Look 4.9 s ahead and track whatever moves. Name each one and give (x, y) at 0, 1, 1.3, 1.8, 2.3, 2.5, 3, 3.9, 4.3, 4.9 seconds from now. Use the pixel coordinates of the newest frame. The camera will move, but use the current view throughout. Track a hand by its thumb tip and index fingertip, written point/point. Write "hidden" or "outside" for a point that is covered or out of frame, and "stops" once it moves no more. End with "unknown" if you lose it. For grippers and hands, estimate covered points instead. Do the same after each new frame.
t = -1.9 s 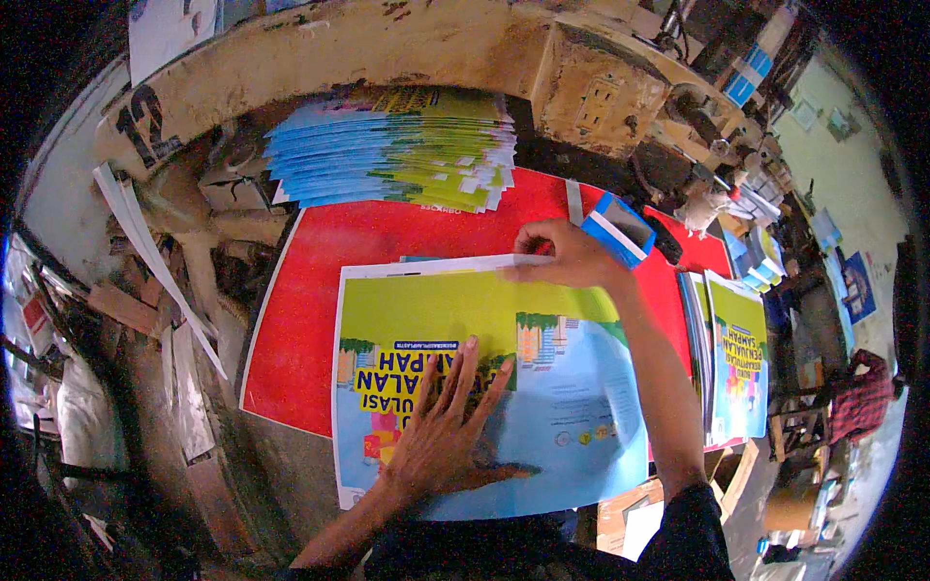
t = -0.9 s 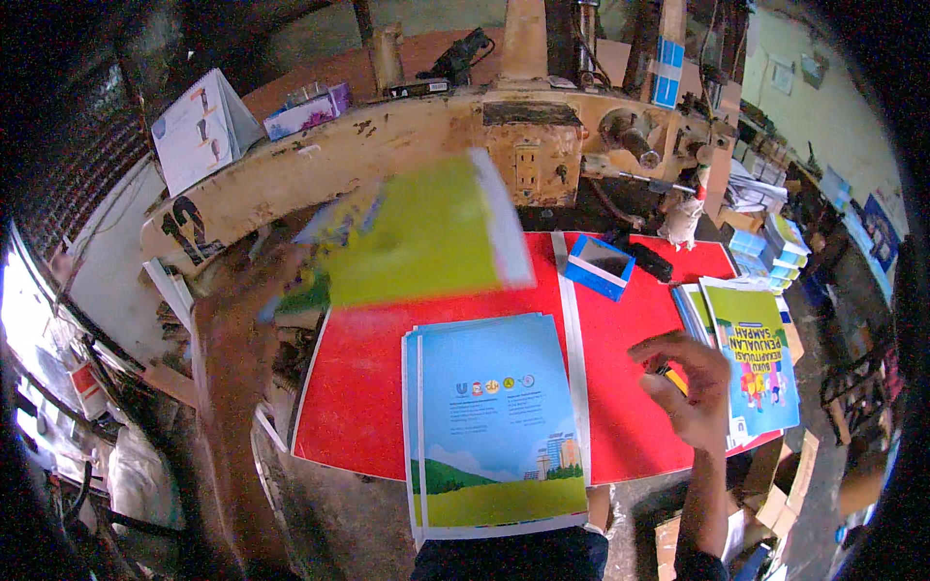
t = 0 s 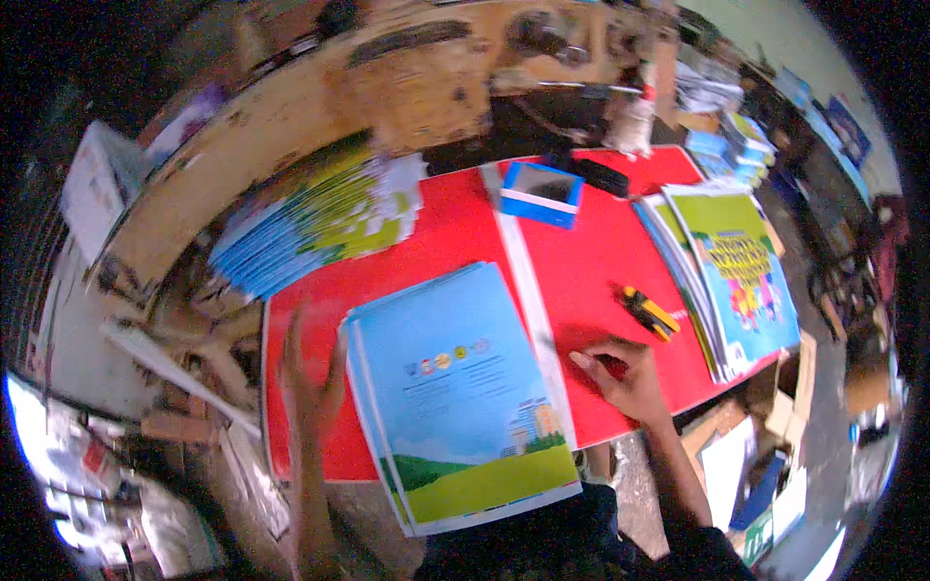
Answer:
blue and green booklet: (459, 397) (457, 433) (508, 419) (516, 408) (519, 407) (513, 407) (472, 355) (465, 407) (460, 411) (448, 403)
yellow and black utility knife: (650, 312) (650, 312) (650, 312) (650, 312) (650, 312) (650, 312) (650, 304) (651, 289) (495, 356) (472, 347)
left hand: (337, 348)/(296, 306) (390, 460)/(352, 437) (452, 481)/(446, 455) (488, 489)/(478, 440) (504, 487)/(483, 440) (493, 484)/(470, 439) (334, 448)/(304, 423) (457, 391)/(394, 329) (479, 398)/(393, 332) (480, 396)/(397, 332)
right hand: (577, 359)/(577, 354) (466, 448)/(452, 396) (465, 511)/(471, 445) (468, 505)/(501, 453) (488, 509)/(506, 456) (496, 507)/(505, 453) (678, 370)/(723, 306) (633, 299)/(644, 277) (502, 370)/(477, 334) (493, 345)/(454, 335)

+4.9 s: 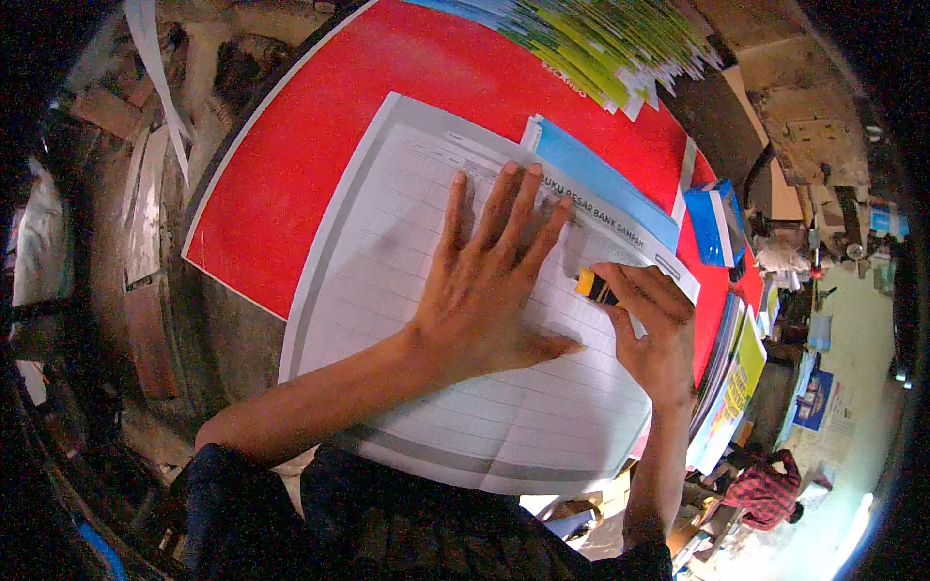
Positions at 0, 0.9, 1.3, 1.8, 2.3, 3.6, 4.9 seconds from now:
blue and green booklet: (516, 312) (522, 313) (523, 312) (524, 311) (525, 313) (516, 310) (530, 326)
yellow and black utility knife: (600, 289) (607, 285) (638, 256) (610, 297) (607, 295) (601, 296) (614, 372)
right hand: (611, 303)/(603, 264) (591, 296)/(597, 256) (610, 264)/(621, 237) (602, 313)/(599, 268) (593, 308)/(595, 270) (590, 317)/(597, 273) (595, 378)/(615, 341)

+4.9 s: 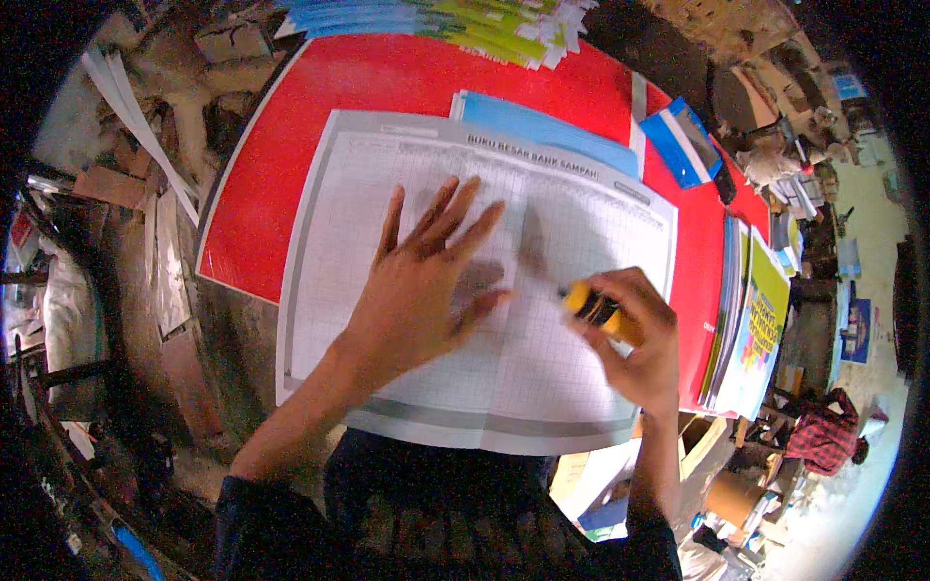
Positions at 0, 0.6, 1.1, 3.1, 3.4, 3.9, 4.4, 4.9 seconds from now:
blue and green booklet: (501, 279) (487, 281) (484, 277) (476, 280) stops
yellow and black utility knife: (600, 311) (551, 346) (560, 344) (563, 354) stops
left hand: (509, 319)/(492, 208) (511, 386)/(473, 254) (516, 388)/(475, 255) stops
right hand: (583, 320)/(589, 276) (551, 367)/(538, 325) (543, 358)/(543, 316) (559, 367)/(549, 329) (554, 365)/(546, 325) (559, 367)/(540, 332) (553, 366)/(536, 327) (544, 371)/(535, 333)

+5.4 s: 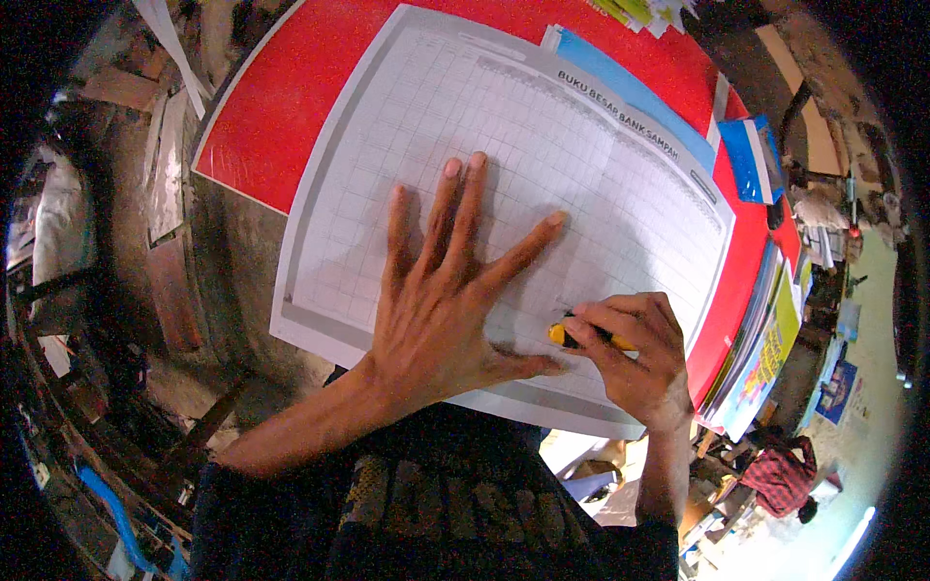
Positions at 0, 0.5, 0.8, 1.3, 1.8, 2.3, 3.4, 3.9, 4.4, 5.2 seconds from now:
blue and green booklet: (530, 229) (532, 233) (544, 246) (725, 97) (563, 293) (578, 254) (561, 243) stops
yellow and black utility knife: (584, 337) (714, 319) (728, 318) (727, 328) (725, 338) (652, 352) (603, 353) (589, 359) (611, 344) (609, 342)
left hand: (544, 359)/(558, 219) (499, 414)/(536, 295) (429, 397)/(476, 368) (768, 33)/outside (601, 196)/(639, 143) (565, 307)/(622, 237) (554, 372)/(602, 277) (558, 369)/(610, 279) unknown
right hand: (579, 350)/(569, 331) (702, 319)/(725, 302) (725, 314)/(736, 308) (742, 347)/(734, 328) (738, 329)/(736, 317) (625, 357)/(658, 321) (577, 367)/(594, 328) (582, 372)/(586, 355) (578, 352)/(600, 316) (576, 355)/(593, 319)

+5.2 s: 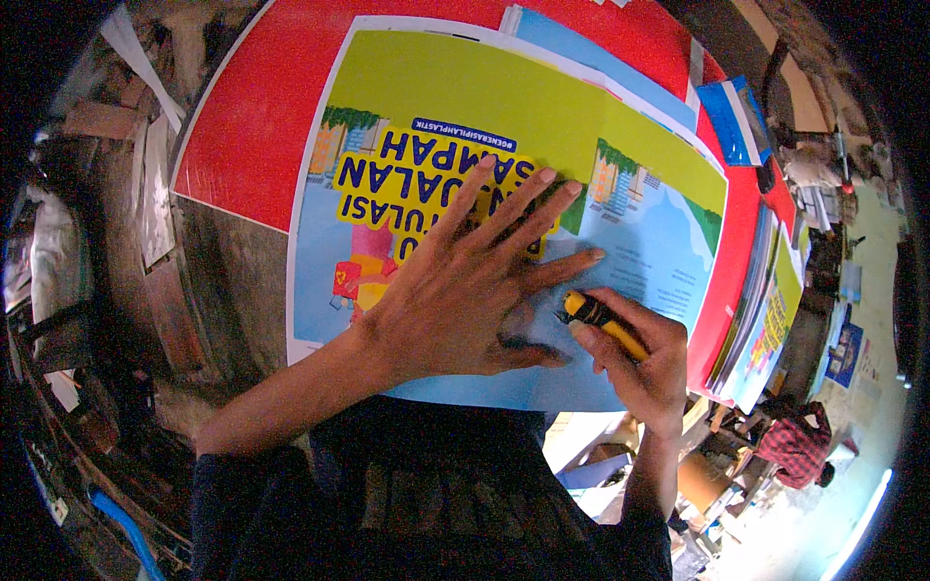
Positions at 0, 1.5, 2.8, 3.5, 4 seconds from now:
blue and green booklet: (545, 225) (580, 232) (547, 218) stops
yellow and black utility knife: (604, 322) (619, 274) (619, 201) (623, 204) (615, 208)
left hand: (554, 358)/(600, 255) (753, 105)/(744, 92) (567, 235)/(604, 116) (563, 232)/(611, 112) (571, 232)/(606, 112)
right hand: (571, 338)/(586, 300) (603, 277)/(627, 254) (617, 228)/(612, 170) (614, 218)/(614, 175) (611, 216)/(620, 195)

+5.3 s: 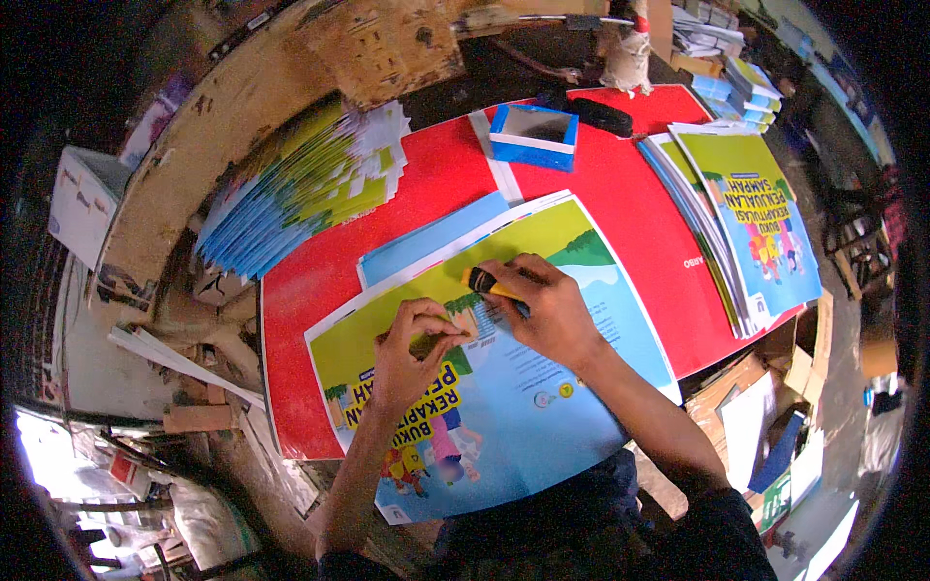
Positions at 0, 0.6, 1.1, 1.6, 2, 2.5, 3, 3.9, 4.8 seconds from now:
blue and green booklet: (487, 363) (511, 363) (505, 354) (529, 359) (445, 362) (405, 533) (358, 575) (284, 162) (252, 192)
blue and green booklet: (432, 238) (432, 238) (432, 238) (432, 238) (432, 238) (432, 238) (432, 238) (432, 238) (463, 359)
yellow and black utility knife: (496, 288) (482, 289) (475, 284) (470, 283) (634, 223) (633, 238) (632, 255) stops
left hand: (452, 337)/(436, 313) (442, 289)/(439, 273) (495, 104)/(495, 97) (495, 430)/(476, 378) (433, 489)/(453, 436) (233, 504)/(218, 471) (243, 446)/(240, 392) (247, 224)/(253, 187) (445, 425)/(373, 387)
right hand: (498, 300)/(485, 266) (486, 309)/(474, 274) (478, 300)/(468, 265) (472, 304)/(464, 270) (622, 231)/(629, 211) (568, 394)/(554, 297) (573, 493)/(528, 456) (580, 332)/(576, 307) (496, 396)/(483, 347)

